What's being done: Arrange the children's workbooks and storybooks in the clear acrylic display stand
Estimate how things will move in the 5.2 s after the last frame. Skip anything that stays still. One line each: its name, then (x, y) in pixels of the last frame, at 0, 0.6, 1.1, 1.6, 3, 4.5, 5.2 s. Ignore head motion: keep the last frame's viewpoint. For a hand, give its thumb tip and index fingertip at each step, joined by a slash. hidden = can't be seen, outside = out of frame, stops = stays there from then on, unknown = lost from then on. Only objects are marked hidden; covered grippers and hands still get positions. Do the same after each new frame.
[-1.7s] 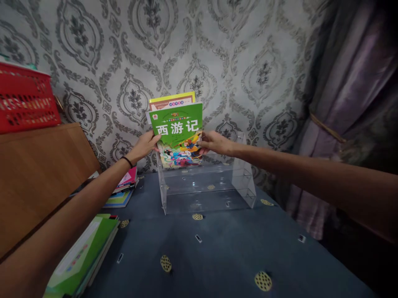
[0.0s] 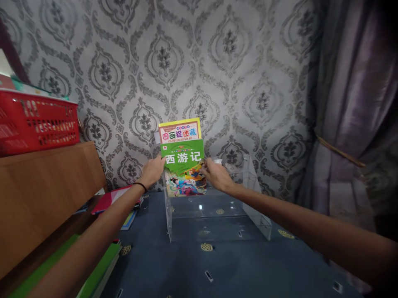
green hidden-pictures workbook: (93, 272) (93, 272) (93, 272) (42, 287) hidden outside outside
white paper sheet: hidden hidden hidden hidden outside (45, 297) outside
left hand: (164, 159)/(162, 163) (165, 163)/(161, 166) (173, 183)/(174, 187) (111, 268)/(110, 249) unknown
right hand: (201, 169)/(203, 168) (202, 169)/(206, 167) (185, 212)/(190, 218) outside outside outside (184, 280)/(180, 258)

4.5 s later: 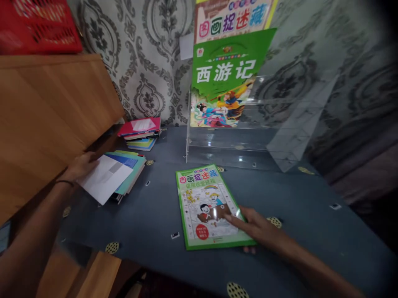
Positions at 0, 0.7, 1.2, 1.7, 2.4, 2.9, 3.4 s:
green hidden-pictures workbook: (210, 205) (208, 212) (209, 212) (208, 211) (204, 213) (190, 207) (199, 195)
left hand: (103, 158)/(101, 157) (182, 185)/(187, 176) (195, 184)/(203, 176) (187, 184)/(189, 173) (208, 221)/(205, 202) (186, 205)/(188, 190) (186, 195)/(191, 187)
right hand: (221, 219)/(224, 225) (200, 184)/(198, 173) (209, 183)/(206, 172) (209, 195)/(210, 181) (213, 233)/(213, 209) unknown

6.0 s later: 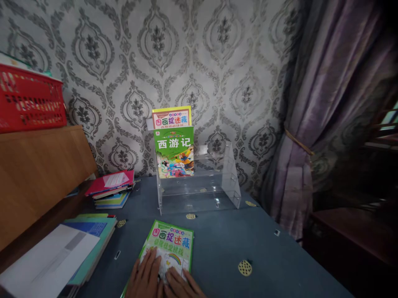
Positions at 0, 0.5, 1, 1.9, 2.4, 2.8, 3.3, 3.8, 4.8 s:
green hidden-pictures workbook: (165, 261) (164, 264) (163, 267) (186, 219) (186, 272) (185, 275) (184, 275) (179, 277) (179, 278)

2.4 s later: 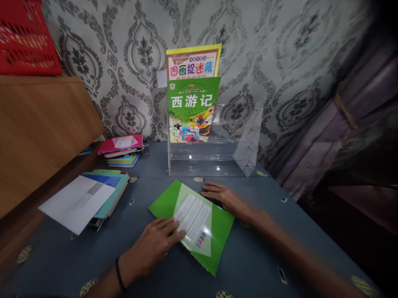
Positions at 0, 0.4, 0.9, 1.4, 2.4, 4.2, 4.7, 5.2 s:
green hidden-pictures workbook: (193, 222) (191, 224) (190, 223) (185, 224) (186, 225) (182, 214) (189, 206) (207, 199)
left hand: (165, 239)/(186, 235) (171, 242)/(188, 235) (179, 248)/(188, 236) (188, 251)/(191, 237) (159, 237)/(170, 219) unknown
right hand: (208, 204)/(199, 195) (162, 210)/(156, 197) (186, 206)/(184, 191) (180, 217)/(174, 199) (204, 228)/(201, 208) (218, 198)/(206, 198) (219, 198)/(214, 199) (225, 185)/(214, 184)

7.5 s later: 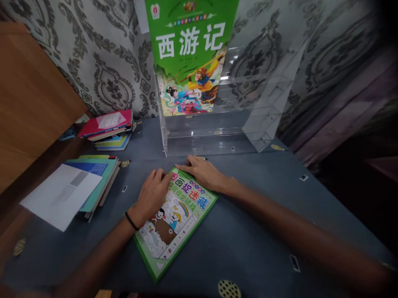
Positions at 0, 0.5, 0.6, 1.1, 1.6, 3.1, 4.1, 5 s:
green hidden-pictures workbook: (172, 219) (168, 218) (167, 218) (167, 215) (169, 216) (175, 209) (175, 210) (223, 187)
left hand: (167, 181)/(172, 175) (196, 194)/(200, 184) (202, 200)/(208, 190) (206, 206)/(215, 198) (168, 201)/(176, 193) (126, 249)/(149, 250) (133, 243)/(149, 245) (158, 208)/(158, 210)
right hand: (186, 172)/(175, 168) (191, 167)/(176, 168) (192, 167)/(177, 168) (191, 169)/(178, 169) (191, 190)/(181, 184) (177, 189)/(172, 179) (213, 239)/(205, 218) (238, 170)/(209, 168)

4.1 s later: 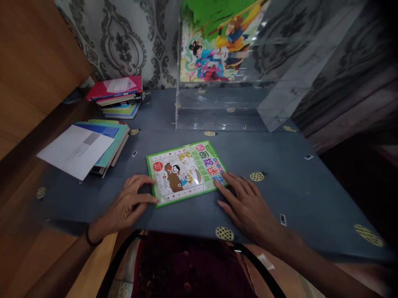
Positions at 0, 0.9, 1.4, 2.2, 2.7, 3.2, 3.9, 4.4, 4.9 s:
green hidden-pictures workbook: (185, 172) (244, 145) (201, 178) (200, 179) (195, 178) stops
left hand: (147, 194)/(161, 197) (188, 150)/(183, 156) (189, 198)/(191, 187) (183, 167)/(189, 152) (159, 162)/(167, 148) (159, 161)/(166, 148) (164, 157)/(167, 148) (229, 169)/(232, 164) (230, 211)/(242, 208)
right hand: (218, 198)/(212, 182) (257, 136)/(225, 136) (222, 155)/(214, 144) (204, 164)/(198, 159) (194, 162)/(190, 157) (218, 162)/(214, 155) (232, 164)/(229, 156) (239, 164)/(229, 159) (235, 165)/(229, 157)

